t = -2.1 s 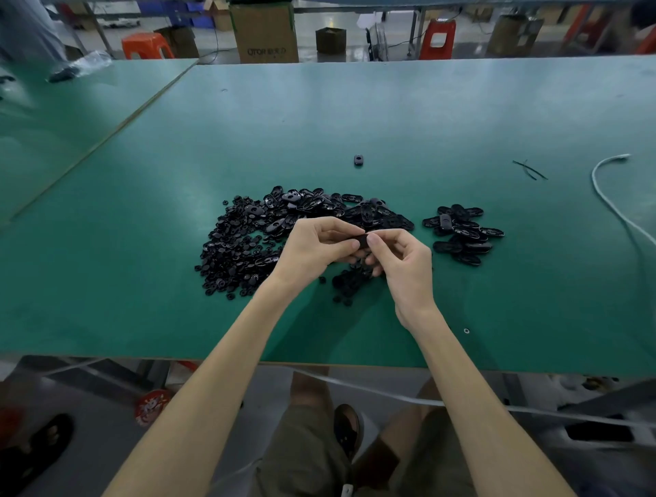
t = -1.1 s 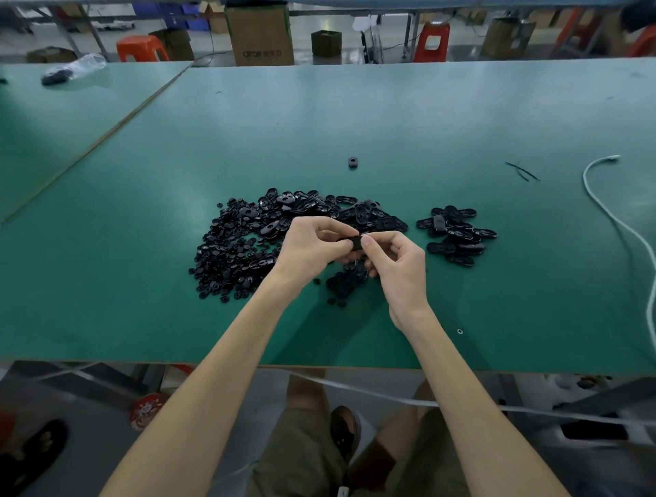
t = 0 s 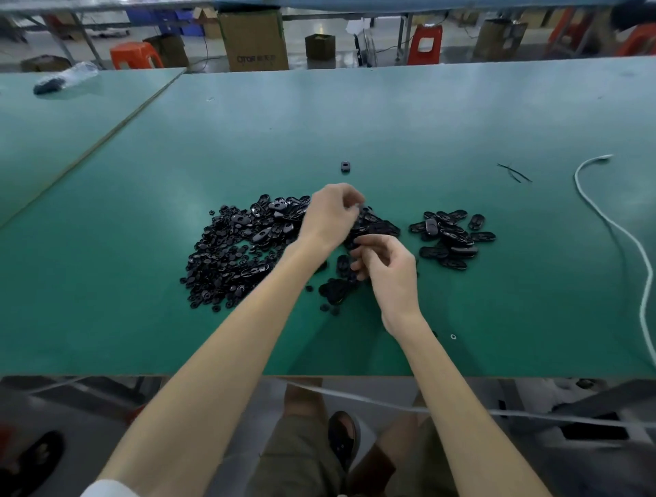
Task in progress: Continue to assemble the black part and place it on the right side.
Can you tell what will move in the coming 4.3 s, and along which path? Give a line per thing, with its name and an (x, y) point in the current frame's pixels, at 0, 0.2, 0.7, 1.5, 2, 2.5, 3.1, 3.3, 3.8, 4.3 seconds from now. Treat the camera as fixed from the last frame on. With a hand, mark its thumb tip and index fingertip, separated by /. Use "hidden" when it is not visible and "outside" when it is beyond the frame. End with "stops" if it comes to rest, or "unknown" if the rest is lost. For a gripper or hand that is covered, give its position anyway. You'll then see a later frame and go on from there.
black oval plastic part: hidden (337, 233) (344, 231) (347, 249) stops
left hand: (353, 209)/(360, 203) (332, 242)/(332, 227) (335, 232)/(336, 229) (260, 252)/(258, 247) (277, 226)/(280, 231) (296, 233)/(287, 243) (332, 237)/(334, 243) (328, 241)/(334, 240) (334, 243)/(335, 242) (341, 247)/(341, 245)

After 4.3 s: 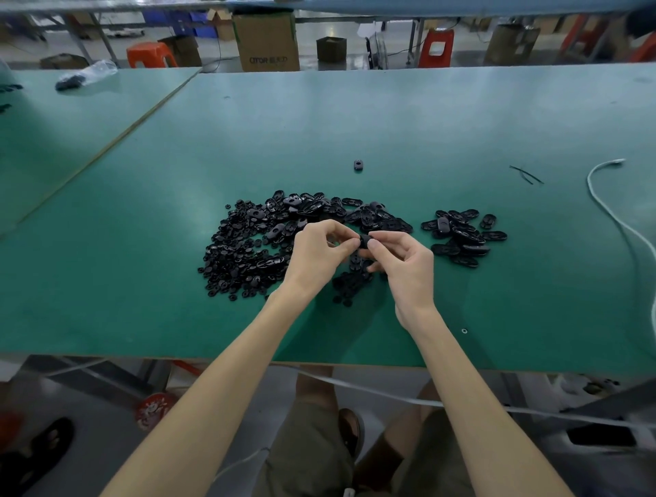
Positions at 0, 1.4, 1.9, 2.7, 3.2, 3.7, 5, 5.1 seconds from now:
black oval plastic part: (364, 241) (362, 240) (362, 241) (360, 243) (359, 242) (350, 236) (359, 244) (360, 244)
right hand: (371, 245)/(371, 238) (370, 242)/(369, 237) (370, 241)/(370, 237) (365, 246)/(366, 239) (364, 246)/(366, 240) (358, 250)/(365, 246) (365, 241)/(364, 246) (366, 240)/(366, 245)

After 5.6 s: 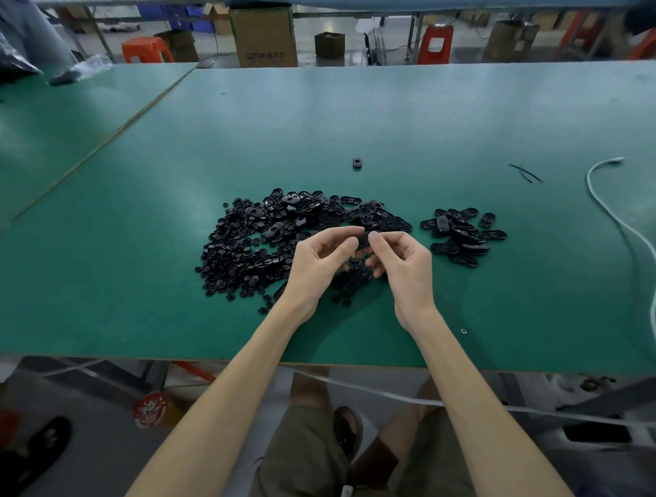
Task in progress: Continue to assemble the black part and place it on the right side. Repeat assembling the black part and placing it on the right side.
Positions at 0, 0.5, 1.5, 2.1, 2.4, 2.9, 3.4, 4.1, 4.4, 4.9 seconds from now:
left hand: (353, 242)/(360, 232) (353, 249)/(360, 239) (353, 248)/(361, 237) (449, 216)/(453, 194) (381, 211)/(393, 205) (350, 258)/(350, 243) (351, 243)/(341, 235) (334, 246)/(332, 245) (327, 225)/(330, 234) (343, 237)/(348, 236)
right hand: (371, 237)/(370, 242) (364, 242)/(365, 246) (367, 241)/(368, 245) (378, 249)/(369, 252) (374, 239)/(368, 246) (376, 241)/(370, 240) (374, 235)/(365, 238) (370, 245)/(367, 237) stops

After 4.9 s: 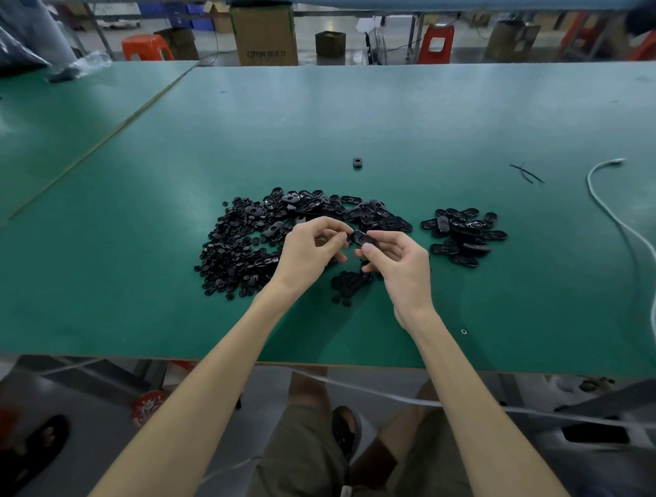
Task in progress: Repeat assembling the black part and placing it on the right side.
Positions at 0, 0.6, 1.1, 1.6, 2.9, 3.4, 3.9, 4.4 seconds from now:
black oval plastic part: (363, 239) (362, 237) (362, 237) (362, 237) (359, 240) (359, 241) (379, 217) hidden
left hand: (342, 236)/(347, 235) (352, 239)/(350, 240) (353, 241)/(351, 239) (358, 242)/(347, 243) (349, 246)/(362, 230) (351, 248)/(359, 231) (368, 224)/(378, 212) (418, 206)/(430, 199)
right hand: (366, 247)/(369, 235) (360, 247)/(368, 236) (358, 249)/(368, 241) (359, 249)/(368, 242) (366, 242)/(367, 242) (366, 240)/(368, 241) (374, 238)/(370, 239) (374, 251)/(369, 253)

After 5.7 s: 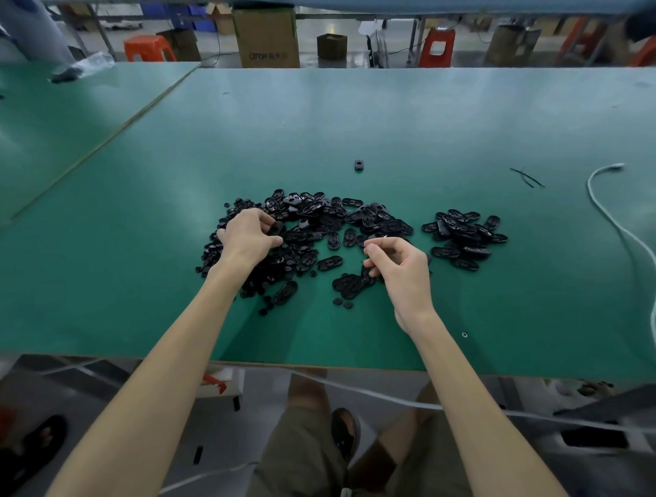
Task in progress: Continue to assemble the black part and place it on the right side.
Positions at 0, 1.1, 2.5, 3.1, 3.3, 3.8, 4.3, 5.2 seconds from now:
left hand: (280, 238)/(270, 222) (297, 237)/(298, 239) (343, 236)/(347, 235) (347, 241)/(349, 235) (349, 242)/(352, 237) (354, 247)/(346, 237) (355, 244)/(344, 233) (360, 247)/(362, 225)

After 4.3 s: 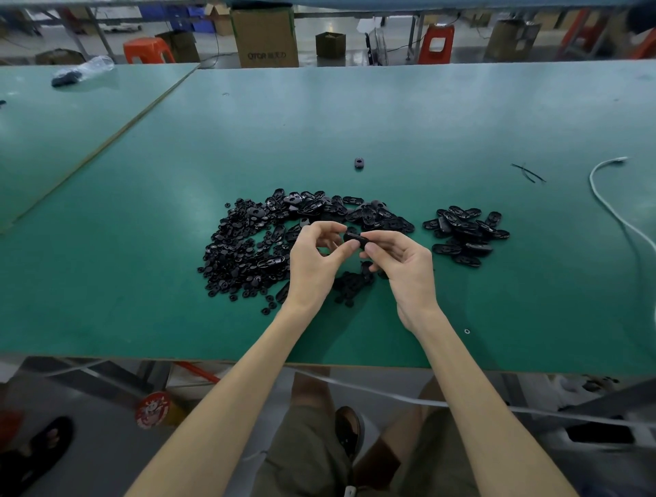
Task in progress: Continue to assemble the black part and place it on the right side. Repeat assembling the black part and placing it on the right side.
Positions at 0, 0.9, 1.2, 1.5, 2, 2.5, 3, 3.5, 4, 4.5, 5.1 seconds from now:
black oval plastic part: (356, 239) (358, 238) (364, 243) (366, 243) (367, 242) (360, 245) (366, 243) (426, 205) (484, 238) stops
black oval plastic part: hidden hidden hidden hidden hidden hidden hidden hidden hidden (298, 228) (354, 245)
left hand: (356, 243)/(345, 231) (361, 245)/(363, 223) (363, 248)/(365, 233) (363, 248)/(367, 232) (363, 247)/(367, 233) (352, 254)/(362, 242) (360, 249)/(366, 236) (417, 211)/(420, 200) (351, 214)/(365, 204) (302, 235)/(299, 226) (346, 240)/(351, 245)
right hand: (366, 250)/(364, 237) (369, 240)/(367, 233) (370, 242)/(368, 241) (372, 241)/(369, 241) (371, 242)/(369, 244) (366, 248)/(366, 251) (371, 245)/(371, 248) (380, 242)/(374, 251) (380, 244)/(371, 241) (379, 246)/(371, 242) (365, 246)/(367, 245)

